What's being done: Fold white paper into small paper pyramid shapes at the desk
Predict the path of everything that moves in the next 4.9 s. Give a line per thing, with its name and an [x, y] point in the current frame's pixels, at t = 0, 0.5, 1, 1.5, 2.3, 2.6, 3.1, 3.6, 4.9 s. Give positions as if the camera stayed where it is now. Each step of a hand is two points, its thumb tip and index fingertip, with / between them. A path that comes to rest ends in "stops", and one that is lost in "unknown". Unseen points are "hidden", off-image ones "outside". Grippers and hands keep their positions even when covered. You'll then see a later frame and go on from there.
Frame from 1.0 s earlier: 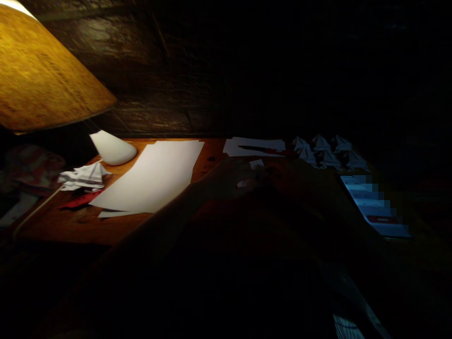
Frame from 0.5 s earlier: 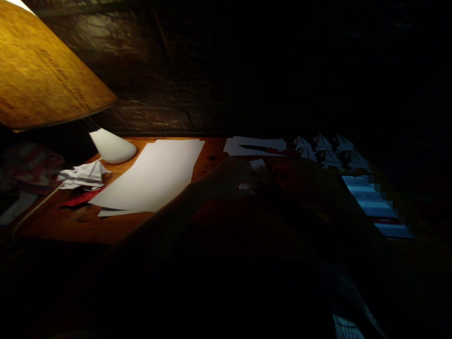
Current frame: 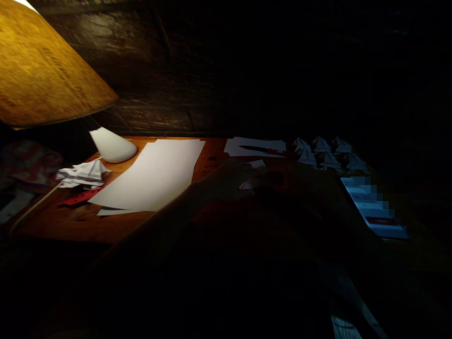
small white folding paper: [252, 176] [252, 175] [258, 169] [250, 152] [257, 156] [257, 166] [257, 167] [259, 168] [258, 173]
left hand: [253, 192]/[259, 181] [251, 187]/[260, 180] [246, 175]/[254, 176] [242, 156]/[238, 151] [255, 166]/[249, 152] [253, 177]/[249, 164] [249, 179]/[245, 176] [250, 178]/[248, 177] [254, 186]/[249, 180]
right hand: [265, 183]/[265, 177] [267, 180]/[261, 177] [266, 176]/[262, 176] [277, 156]/[282, 138] [264, 168]/[265, 162] [269, 172]/[267, 174] [268, 173]/[267, 174] [269, 175]/[266, 174] [267, 185]/[267, 179]

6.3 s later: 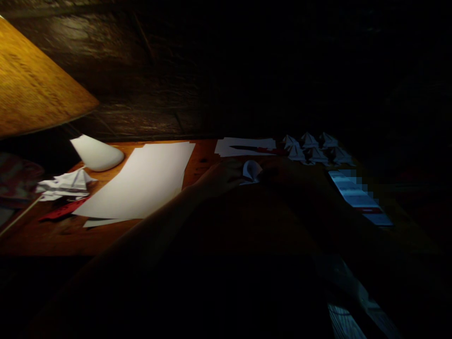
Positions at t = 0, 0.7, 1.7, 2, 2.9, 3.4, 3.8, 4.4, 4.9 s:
left hand: [245, 181]/[246, 182] [244, 182]/[251, 180] [244, 183]/[252, 179] [244, 184]/[254, 179] [243, 184]/[250, 181] [245, 184]/[251, 181] [244, 183]/[246, 178] [241, 182]/[253, 172] [242, 184]/[252, 176]
right hand: [266, 178]/[256, 180] [270, 178]/[256, 180] [270, 179]/[262, 182] [267, 181]/[260, 183] [265, 179]/[257, 182] [265, 178]/[258, 180] [260, 169]/[260, 165] [261, 178]/[255, 174] [254, 182]/[253, 172]

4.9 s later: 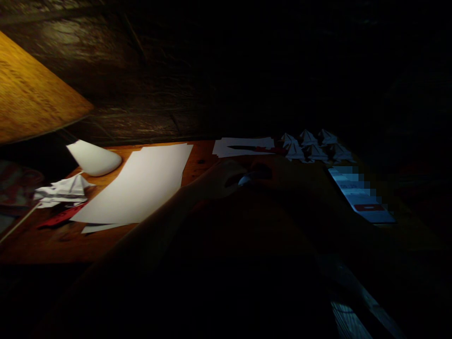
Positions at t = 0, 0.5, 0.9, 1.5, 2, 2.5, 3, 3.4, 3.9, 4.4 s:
right hand: [253, 182]/[251, 173] [256, 178]/[253, 177] [256, 180]/[253, 179] [252, 180]/[252, 179] [251, 182]/[253, 182] [256, 180]/[252, 183] [263, 180]/[253, 184] [266, 180]/[255, 185] [266, 180]/[255, 185] [265, 179]/[256, 181]

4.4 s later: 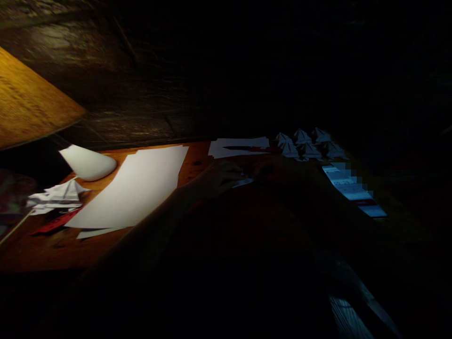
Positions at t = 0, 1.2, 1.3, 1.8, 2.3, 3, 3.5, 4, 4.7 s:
left hand: [237, 182]/[248, 179] [250, 183]/[248, 177] [251, 181]/[247, 176] [249, 182]/[248, 178] [241, 185]/[249, 176] [242, 182]/[244, 180] stops
right hand: [260, 179]/[252, 180] [258, 179]/[250, 176] [257, 180]/[250, 179] [256, 181]/[252, 179] [256, 178]/[251, 178] [252, 179]/[248, 176] [248, 180]/[248, 173] stops

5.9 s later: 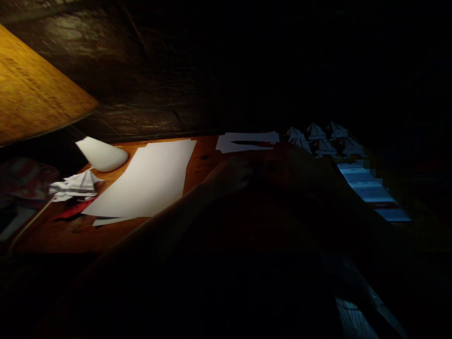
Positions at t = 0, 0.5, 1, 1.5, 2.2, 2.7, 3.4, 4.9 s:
small white folding paper: hidden [260, 173] [261, 174] [261, 174] [254, 173] [250, 173] [254, 171] [253, 169]
right hand: [266, 174]/[267, 176] [251, 220]/[259, 215] [251, 220]/[245, 207] [250, 221]/[244, 207] [258, 174]/[266, 181] [263, 172]/[260, 164] [262, 174]/[260, 165] [261, 176]/[259, 168]

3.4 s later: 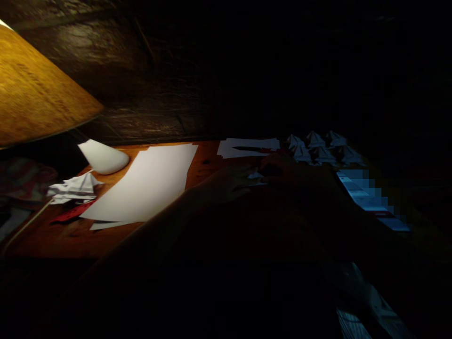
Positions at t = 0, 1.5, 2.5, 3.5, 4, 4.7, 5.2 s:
left hand: [248, 191]/[260, 182] [248, 196]/[260, 184] [248, 184]/[255, 165] [255, 172]/[250, 175] [251, 167]/[245, 173] stops

